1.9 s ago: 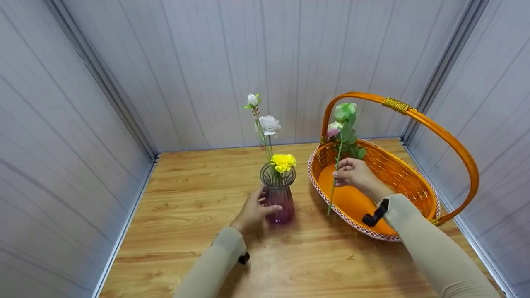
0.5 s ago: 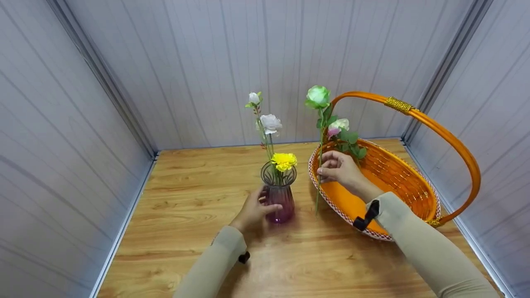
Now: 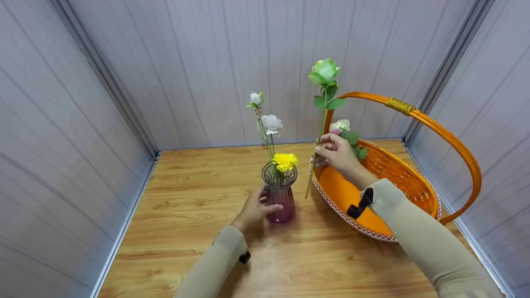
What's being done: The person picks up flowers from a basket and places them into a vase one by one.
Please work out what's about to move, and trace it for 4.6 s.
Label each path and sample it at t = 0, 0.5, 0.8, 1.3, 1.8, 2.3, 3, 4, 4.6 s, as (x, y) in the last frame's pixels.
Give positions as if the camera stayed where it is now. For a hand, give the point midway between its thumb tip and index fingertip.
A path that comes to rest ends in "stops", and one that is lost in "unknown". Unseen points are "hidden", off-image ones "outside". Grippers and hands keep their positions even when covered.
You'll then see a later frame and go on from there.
green rose: (325, 73) (348, 65) (353, 65) (354, 78) (340, 92) (320, 105) (320, 122) (308, 134) (308, 134)
right hand: (313, 145) (312, 136) (314, 130) (310, 139) (299, 152) (292, 164) (294, 162) (321, 168) (337, 165)

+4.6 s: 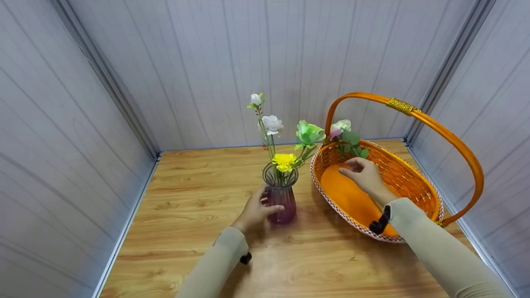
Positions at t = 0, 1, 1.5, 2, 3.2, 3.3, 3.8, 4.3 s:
cream-white rose: (343, 126) (343, 126) (343, 126) (343, 126) (343, 126) (343, 126) (345, 124) (356, 116)
right hand: (338, 166) (356, 163) (359, 162) (360, 163) (360, 172) (360, 171) (362, 168) (364, 162)

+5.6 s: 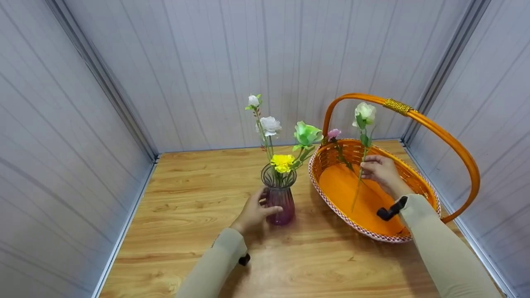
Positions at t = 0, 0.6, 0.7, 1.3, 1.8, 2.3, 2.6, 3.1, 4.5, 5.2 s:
cream-white rose: (365, 113) (363, 115) (363, 116) (353, 119) (338, 121) (330, 116) (331, 110) (338, 101) (389, 83) (354, 86)
right hand: (359, 160) (348, 163) (346, 163) (336, 169) (326, 175) (323, 175) (323, 171) (325, 165) (321, 145) (301, 154)

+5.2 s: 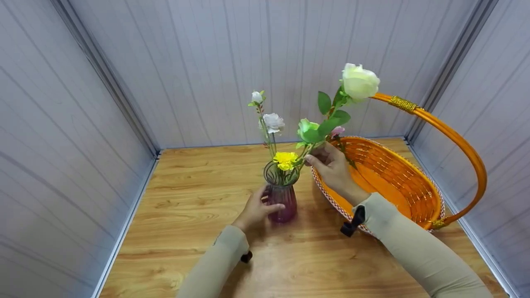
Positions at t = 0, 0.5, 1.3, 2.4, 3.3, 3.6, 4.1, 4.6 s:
cream-white rose: (359, 83) (321, 84) (262, 97) (253, 126) stops
right hand: (304, 152) (289, 158) (270, 164) (284, 165) (315, 162) (323, 161) (333, 161) (346, 160)

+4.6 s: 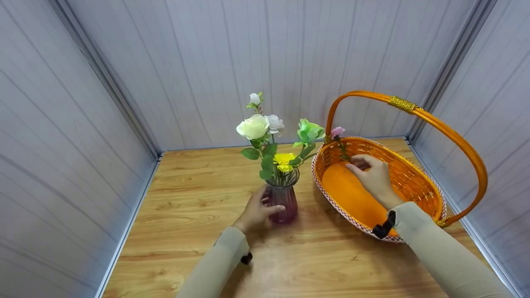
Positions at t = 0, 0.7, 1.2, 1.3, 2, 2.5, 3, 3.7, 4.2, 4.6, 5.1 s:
pink carnation: (337, 132) (337, 132) (337, 132) (337, 132) (337, 132) (337, 132) (337, 132) (337, 132) (341, 127) (343, 122) (341, 118)
right hand: (346, 161) (356, 161) (358, 158) (357, 159) (358, 169) (358, 173) (359, 177) (354, 183) (356, 178) (357, 176) (360, 174)

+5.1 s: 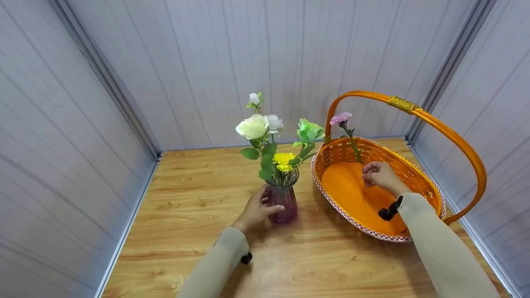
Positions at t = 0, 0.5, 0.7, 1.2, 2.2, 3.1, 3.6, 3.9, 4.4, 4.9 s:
pink carnation: (340, 118) (339, 118) (338, 116) (326, 114) (327, 103) (355, 91) (373, 91) (370, 99) (347, 97) (322, 100)
right hand: (359, 174) (355, 175) (353, 175) (346, 172) (331, 167) (323, 160) (319, 152) (310, 156) (298, 161) (289, 166)

